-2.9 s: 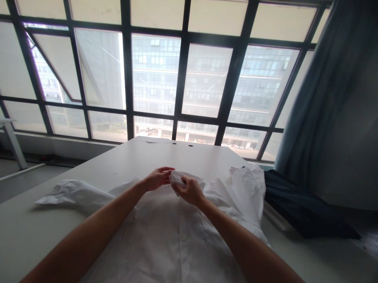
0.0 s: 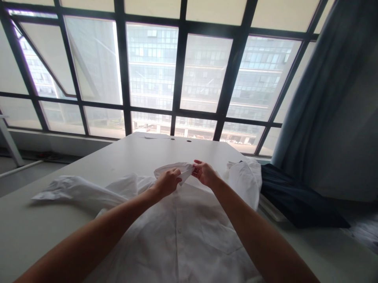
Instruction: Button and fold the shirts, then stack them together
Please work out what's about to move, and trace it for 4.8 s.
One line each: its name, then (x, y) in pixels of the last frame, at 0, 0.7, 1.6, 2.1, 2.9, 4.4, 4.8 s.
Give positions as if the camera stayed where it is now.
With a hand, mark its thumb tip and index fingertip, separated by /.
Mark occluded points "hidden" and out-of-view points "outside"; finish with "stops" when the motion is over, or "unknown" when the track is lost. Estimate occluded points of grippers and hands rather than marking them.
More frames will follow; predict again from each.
white button-up shirt: (178, 226) (178, 227) (178, 226) (178, 226) (176, 219) (171, 216) (171, 225)
left hand: (179, 179)/(180, 180) (185, 182)/(186, 179) (174, 172)/(174, 163) (167, 172)/(165, 172) (153, 173)/(151, 167) (98, 143)/(102, 140) (158, 186)/(168, 175)
right hand: (192, 166)/(195, 161) (191, 174)/(184, 174) (196, 172)/(197, 171) (200, 172)/(194, 169) (198, 182)/(202, 175) (206, 189)/(209, 191) (208, 177)/(195, 186)

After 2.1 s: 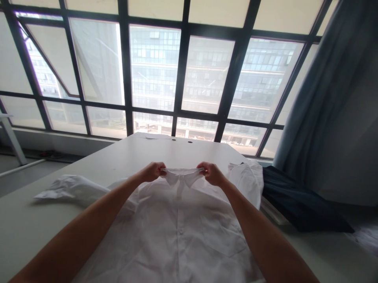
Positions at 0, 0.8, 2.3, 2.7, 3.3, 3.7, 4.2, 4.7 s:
white button-up shirt: (179, 226) (176, 220) (172, 217) (172, 226) (172, 219) (171, 219) (169, 220) (168, 218)
left hand: (168, 173)/(166, 173) (155, 173)/(152, 168) (101, 143)/(105, 140) (160, 186)/(170, 175) (134, 174)/(140, 169) (134, 173)/(142, 170) (126, 175)/(130, 175) (130, 170)/(130, 172)
right hand: (202, 173)/(196, 170) (200, 183)/(204, 176) (208, 190)/(211, 192) (210, 178)/(196, 187) (211, 185)/(215, 169) (220, 220)/(217, 227) (226, 267)/(219, 241) (201, 232)/(199, 225)

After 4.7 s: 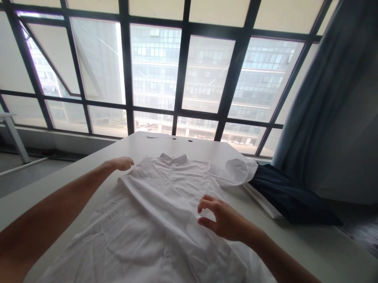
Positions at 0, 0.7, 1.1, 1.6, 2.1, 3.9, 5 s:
white button-up shirt: (169, 212) (172, 201) (173, 199) (172, 207) (172, 202) (176, 202) (174, 219)
left hand: (132, 168)/(133, 169) (149, 157)/(143, 160) (151, 157)/(147, 157) (150, 173)/(147, 166) (174, 196)/(175, 185) (150, 178)/(150, 171) (132, 200)/(146, 192)
right hand: (199, 223)/(197, 217) (182, 240)/(173, 218) (181, 244)/(171, 218) (180, 243)/(180, 207) (179, 238)/(176, 207) (251, 144)/(250, 144) (211, 199)/(205, 193)

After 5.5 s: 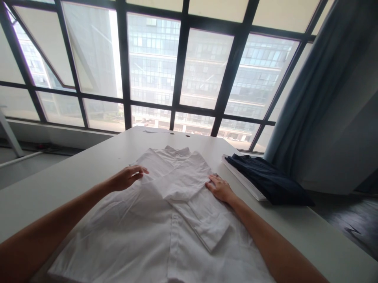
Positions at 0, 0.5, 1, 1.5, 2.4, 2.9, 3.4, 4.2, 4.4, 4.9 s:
white button-up shirt: (175, 203) (175, 203) (175, 202) (176, 189) (179, 191) (179, 193) (173, 190) (173, 190) (174, 191) (186, 194)
right hand: (207, 184)/(208, 177) (208, 183)/(208, 177) (212, 173)/(212, 173) (207, 157)/(210, 159) (178, 173)/(179, 163) (205, 171)/(206, 166) (165, 184)/(164, 174) (221, 190)/(228, 194) (221, 194)/(225, 197) (222, 195)/(219, 193)

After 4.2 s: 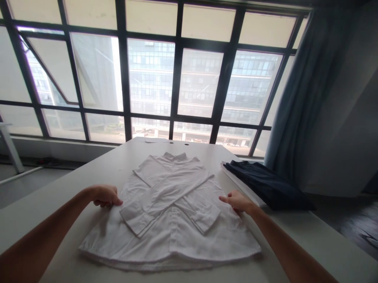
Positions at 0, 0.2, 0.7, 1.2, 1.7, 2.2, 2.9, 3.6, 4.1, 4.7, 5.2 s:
white button-up shirt: (173, 200) (174, 201) (185, 203) (181, 203) (173, 203) (175, 212) (177, 202) (175, 201) (175, 204) stops
left hand: (125, 207)/(109, 203) (124, 205)/(115, 203) (167, 212)/(171, 210) (164, 200)/(167, 192) (162, 202)/(166, 194) (167, 211)/(169, 202) (171, 167)/(169, 169) (158, 160)/(156, 161) (161, 165)/(158, 163) (172, 177)/(170, 171) (187, 169)/(185, 164)
right hand: (220, 198)/(228, 202) (221, 202)/(225, 205) (221, 203)/(219, 201) (213, 197)/(208, 189) (180, 216)/(174, 200) (178, 222)/(175, 205) (172, 238)/(169, 225) (170, 240)/(166, 238) (177, 236)/(170, 228) (177, 224)/(174, 205) (187, 217)/(184, 205)

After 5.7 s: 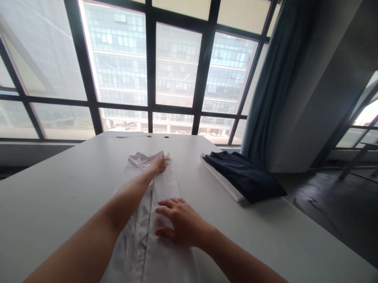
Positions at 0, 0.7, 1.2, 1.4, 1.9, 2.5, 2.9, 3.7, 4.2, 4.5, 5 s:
white button-up shirt: (150, 212) (145, 218) (145, 220) (144, 212) (143, 218) (141, 229) (132, 243) (138, 212) (137, 211) (130, 214) (136, 215)
left hand: (170, 163)/(169, 160) (150, 174)/(152, 168) (133, 176)/(134, 171) (138, 166)/(138, 162) (139, 173)/(140, 168) (88, 241)/(108, 228) outside/(101, 270) (116, 192)/(106, 202) (107, 194)/(103, 194) (94, 231)/(94, 205) (101, 232)/(104, 210)
right hand: (154, 235)/(153, 212) outside/(151, 215) outside/(149, 219) (123, 280)/(123, 227) outside/(115, 237) (185, 211)/(171, 198) (172, 262)/(160, 245) (161, 194)/(167, 197) (164, 184)/(170, 186) (166, 210)/(173, 194) (171, 223)/(178, 203)

